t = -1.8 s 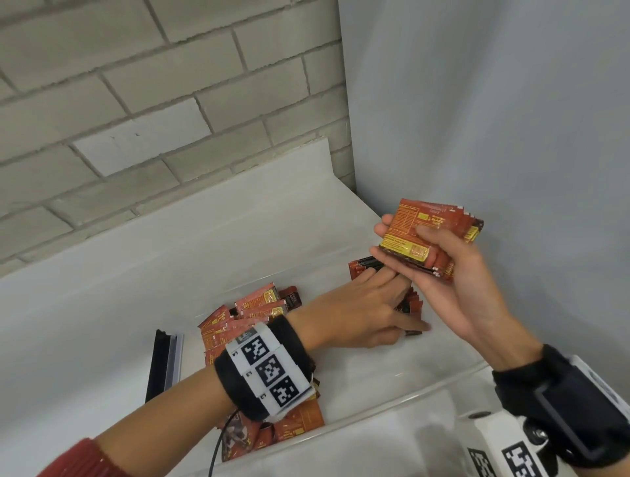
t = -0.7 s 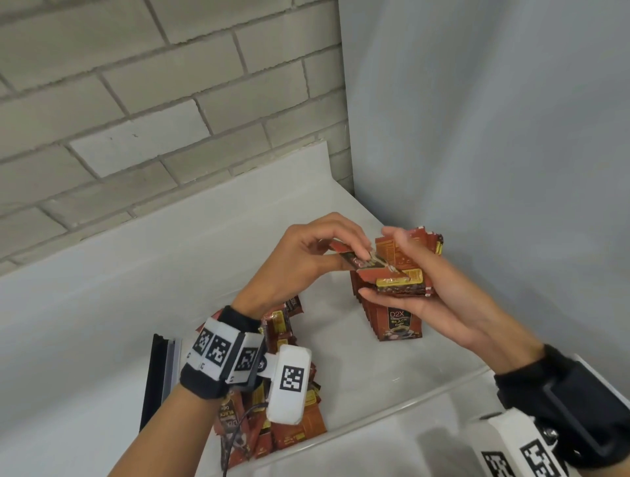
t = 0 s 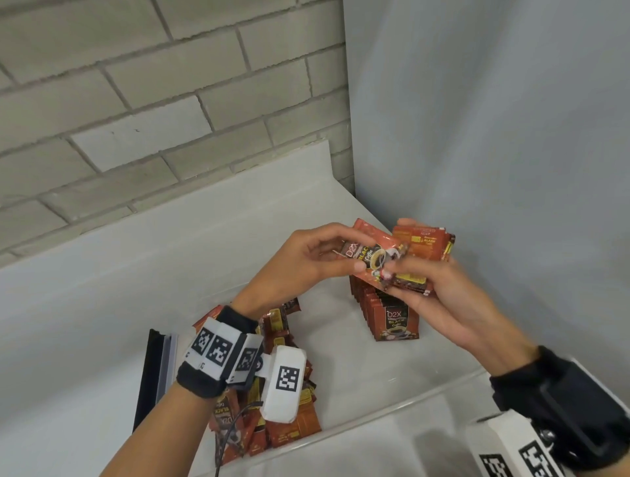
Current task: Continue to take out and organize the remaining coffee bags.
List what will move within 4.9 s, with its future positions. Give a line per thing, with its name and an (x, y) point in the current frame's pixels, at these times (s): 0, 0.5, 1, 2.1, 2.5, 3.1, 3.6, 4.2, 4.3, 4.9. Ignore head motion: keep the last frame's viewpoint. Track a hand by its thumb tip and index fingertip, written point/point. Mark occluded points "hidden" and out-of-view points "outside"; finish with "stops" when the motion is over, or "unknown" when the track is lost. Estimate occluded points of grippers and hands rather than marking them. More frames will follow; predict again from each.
stack of red coffee sachets: (423, 254) (466, 238) (449, 242) (410, 246) (409, 266) (418, 260) (432, 248) (459, 242) (458, 242) (451, 243)
red black-coffee sachet: (372, 254) (397, 330) (398, 332) (397, 326) (397, 326) (397, 326) (397, 326) hidden hidden hidden
red black-coffee sachet: hidden hidden hidden (389, 238) (371, 246) (377, 265) (373, 263) (398, 334) stops
left hand: (362, 262)/(373, 243) (389, 326)/(407, 318) (400, 329)/(415, 322) (357, 231)/(366, 227) (362, 253)/(362, 237) (350, 238)/(370, 219) (364, 264)/(376, 241) (399, 331)/(421, 321) (402, 329)/(422, 320) (409, 327)/(422, 322)
right hand: (385, 262)/(392, 218) (444, 209)/(460, 199) (435, 222)/(442, 199) (398, 235)/(392, 218) (415, 225)/(370, 229) (386, 255)/(381, 230) (399, 235)/(411, 208) (445, 206)/(456, 200) (443, 206)/(454, 200) (431, 216)/(443, 202)

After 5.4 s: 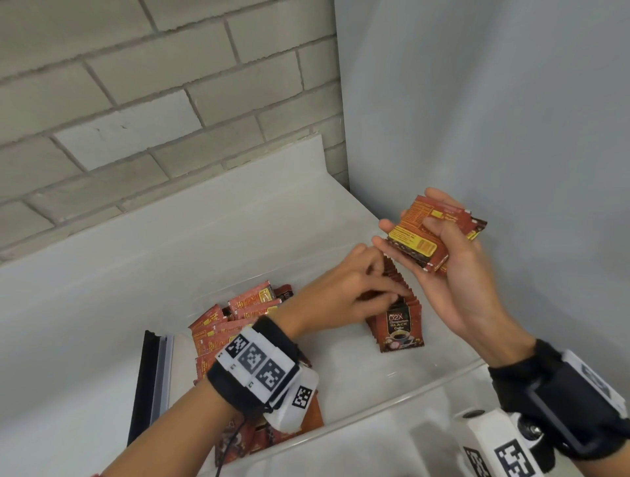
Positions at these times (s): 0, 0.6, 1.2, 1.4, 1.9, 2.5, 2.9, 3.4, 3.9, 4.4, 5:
stack of red coffee sachets: (433, 232) (418, 255) (407, 263) (415, 257) (417, 251) (448, 237) (445, 238) (437, 243) (422, 238) (423, 249) (406, 277)
red black-coffee sachet: (421, 232) (380, 245) (377, 267) (377, 262) (380, 265) (398, 342) (402, 333) stops
red black-coffee sachet: hidden hidden hidden hidden hidden hidden hidden hidden (410, 236) (387, 249) (375, 265)
left hand: (398, 295)/(409, 286) (365, 241)/(370, 222) (353, 245)/(361, 241) (345, 225)/(364, 218) (368, 261)/(371, 231) (401, 331)/(416, 329) (403, 338)/(419, 329) (403, 342)/(423, 329) (394, 301)/(401, 290) (366, 240)/(368, 220) (358, 250)/(355, 245)
right hand: (422, 217)/(421, 191) (387, 233)/(378, 213) (379, 249)/(360, 237) (380, 251)/(370, 227) (379, 264)/(379, 215) (432, 204)/(437, 192) (431, 205)/(432, 194) (433, 209)/(427, 195) (410, 225)/(402, 191) (388, 236)/(379, 214) (387, 234)/(357, 241)

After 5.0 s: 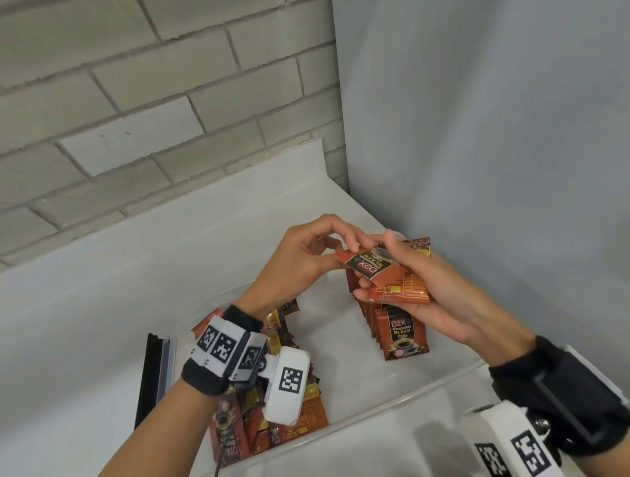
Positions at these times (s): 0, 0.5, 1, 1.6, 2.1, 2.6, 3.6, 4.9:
stack of red coffee sachets: (406, 278) (417, 254) (417, 254) (442, 245) (441, 246) (415, 278) (393, 344) (400, 339)
red black-coffee sachet: (374, 266) (376, 258) (371, 261) (407, 348) (406, 335) stops
left hand: (358, 252)/(356, 247) (339, 220)/(359, 215) (361, 265)/(375, 241) (405, 351)/(425, 343) (406, 337)/(427, 331) (376, 295)/(394, 298) (360, 353)/(392, 326) (362, 348)/(389, 324)
right hand: (387, 236)/(357, 243) (381, 252)/(374, 221) (382, 247)/(375, 221) (429, 204)/(427, 209) (426, 204)/(425, 208) (394, 295)/(373, 283) (400, 355)/(387, 354) (401, 350)/(386, 339)

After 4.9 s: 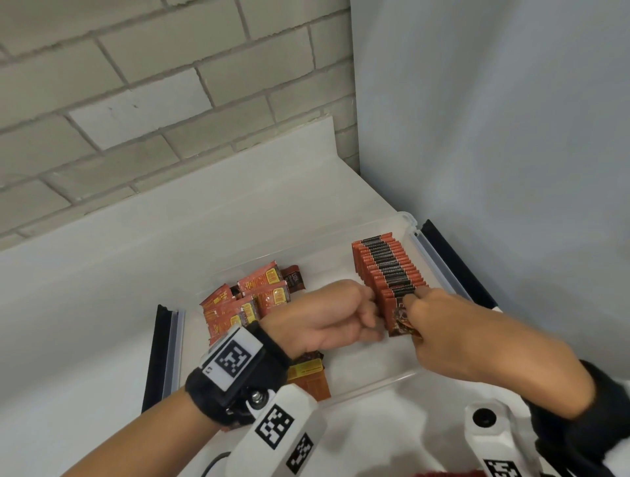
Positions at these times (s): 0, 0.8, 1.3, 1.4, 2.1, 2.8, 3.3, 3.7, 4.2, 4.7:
stack of red coffee sachets: (406, 319) (405, 263) (408, 251) (419, 253) (422, 239) (429, 233) (457, 225) (455, 226) (424, 223) (441, 233)
red black-coffee sachet: hidden hidden (399, 246) (393, 238) (372, 260) (371, 240) (389, 290) (411, 316) (412, 323) (413, 332)
left hand: (366, 326)/(394, 305) (378, 221)/(386, 230) (378, 240)/(383, 228) (375, 233)/(375, 231) (356, 211)/(378, 209) (369, 245)/(359, 205) (381, 289)/(401, 275) (400, 317)/(429, 300) (410, 326)/(431, 311) (402, 308)/(410, 298)
right hand: (406, 330)/(391, 318) (382, 273)/(366, 257) (389, 246)/(375, 226) (400, 232)/(376, 221) (396, 253)/(381, 237) (394, 243)/(390, 244) (445, 195)/(424, 202) (448, 201)/(424, 200) (429, 213)/(413, 200) (435, 205)/(412, 206)

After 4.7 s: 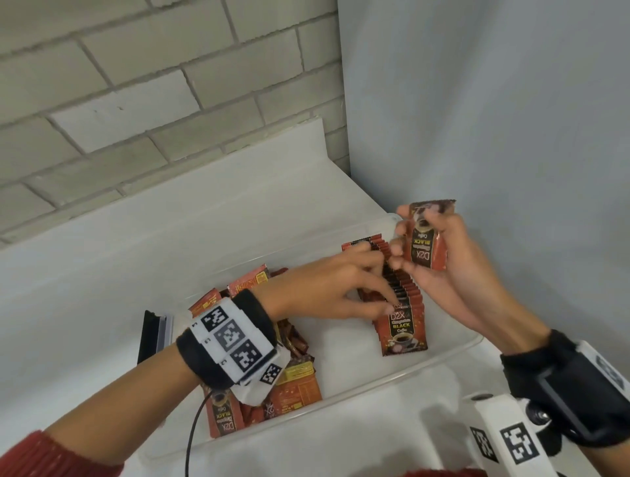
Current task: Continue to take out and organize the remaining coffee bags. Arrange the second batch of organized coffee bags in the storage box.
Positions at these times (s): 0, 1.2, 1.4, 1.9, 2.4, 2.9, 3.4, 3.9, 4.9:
stack of red coffee sachets: (428, 234) (381, 249) (380, 233) (406, 289) (394, 342) (398, 318) (396, 319) (411, 312) (411, 312)
bunch of red-orange coffee sachets: hidden hidden hidden hidden hidden hidden hidden (296, 364) (284, 343)
left hand: (391, 310)/(399, 299) (356, 236)/(363, 238) (357, 242)/(357, 203) (390, 268)/(394, 255) (400, 324)/(394, 319) (382, 294)/(404, 285) (360, 342)/(398, 328) (335, 305)/(352, 291) (243, 389)/(268, 322)
right hand: (421, 206)/(399, 207) (392, 223)/(387, 235) (400, 225)/(404, 222) (406, 268)/(403, 260) (376, 335)/(401, 366) (381, 330)/(402, 351) (383, 321)/(404, 344) (398, 336)/(408, 343) (300, 383)/(283, 326)

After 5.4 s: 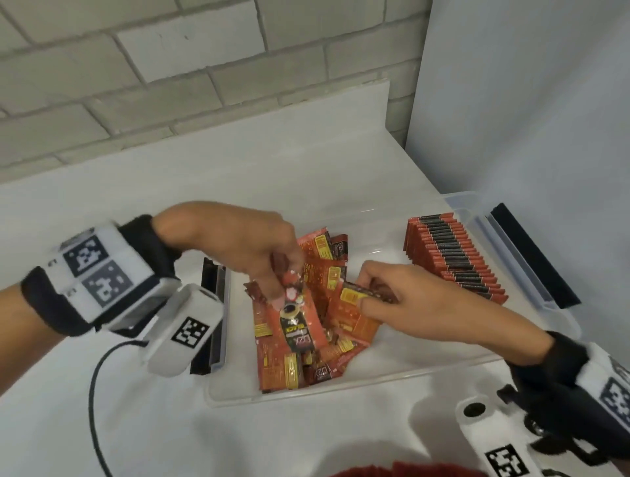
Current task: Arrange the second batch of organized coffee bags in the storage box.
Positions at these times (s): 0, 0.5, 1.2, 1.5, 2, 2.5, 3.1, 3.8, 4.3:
bunch of red-orange coffee sachets: (333, 313) (400, 251) (438, 214) (426, 210) (415, 212) (417, 219) (426, 216) (431, 218) (433, 213)
left hand: (288, 306)/(288, 295) (419, 217)/(420, 170) (436, 202)/(456, 176) (414, 215)/(436, 192) (418, 200)/(420, 189) (399, 208)/(405, 218) (395, 208)/(397, 196) (406, 198)/(397, 210) (452, 237)/(473, 217)
right hand: (350, 300)/(355, 300) (403, 251)/(396, 217) (428, 213)/(449, 170) (437, 222)/(457, 170) (423, 230)/(441, 201) (427, 228)/(441, 198) (420, 225)/(432, 198) (423, 228)/(436, 185) (432, 210)/(428, 191)

